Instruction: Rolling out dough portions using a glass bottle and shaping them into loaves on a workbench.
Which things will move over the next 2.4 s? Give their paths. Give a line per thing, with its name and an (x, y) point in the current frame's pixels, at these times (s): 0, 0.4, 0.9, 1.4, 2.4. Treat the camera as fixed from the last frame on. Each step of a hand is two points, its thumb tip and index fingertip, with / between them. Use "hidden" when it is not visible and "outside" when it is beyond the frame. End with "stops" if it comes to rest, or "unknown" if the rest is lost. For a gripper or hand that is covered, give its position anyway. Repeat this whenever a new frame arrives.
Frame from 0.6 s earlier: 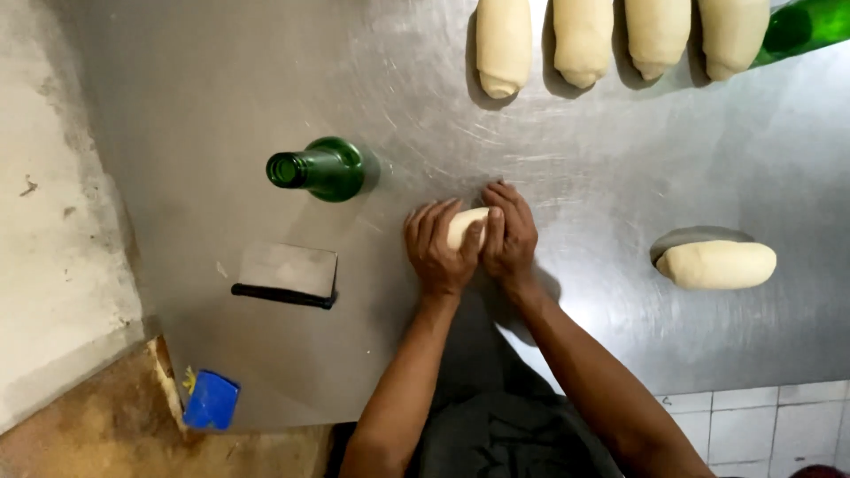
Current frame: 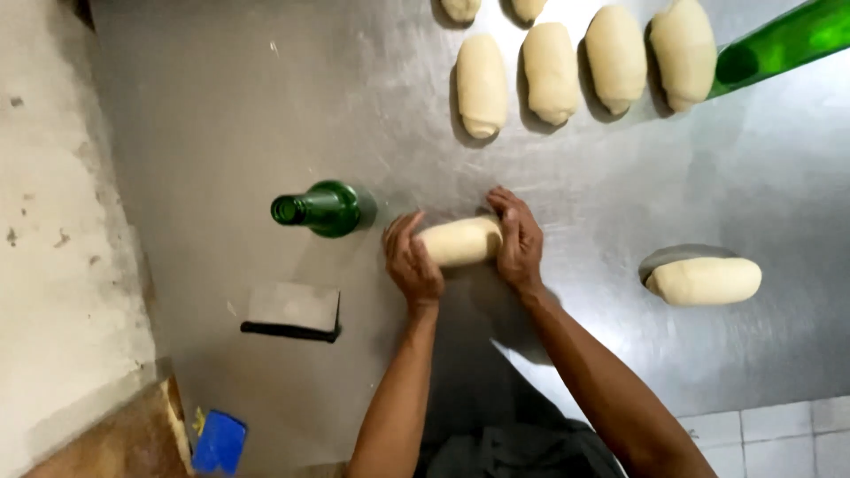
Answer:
rolled dough loaf: (460, 242) (449, 251) (539, 351) (679, 352) (652, 307)
left hand: (416, 238)/(420, 217) (420, 244)/(427, 242) (518, 323)/(517, 318) (674, 333)/(657, 328) (605, 342)/(562, 322)
right hand: (507, 210)/(486, 200) (472, 218)/(462, 228) (576, 314)/(552, 321) (731, 322)/(689, 322) (711, 302)/(716, 274)

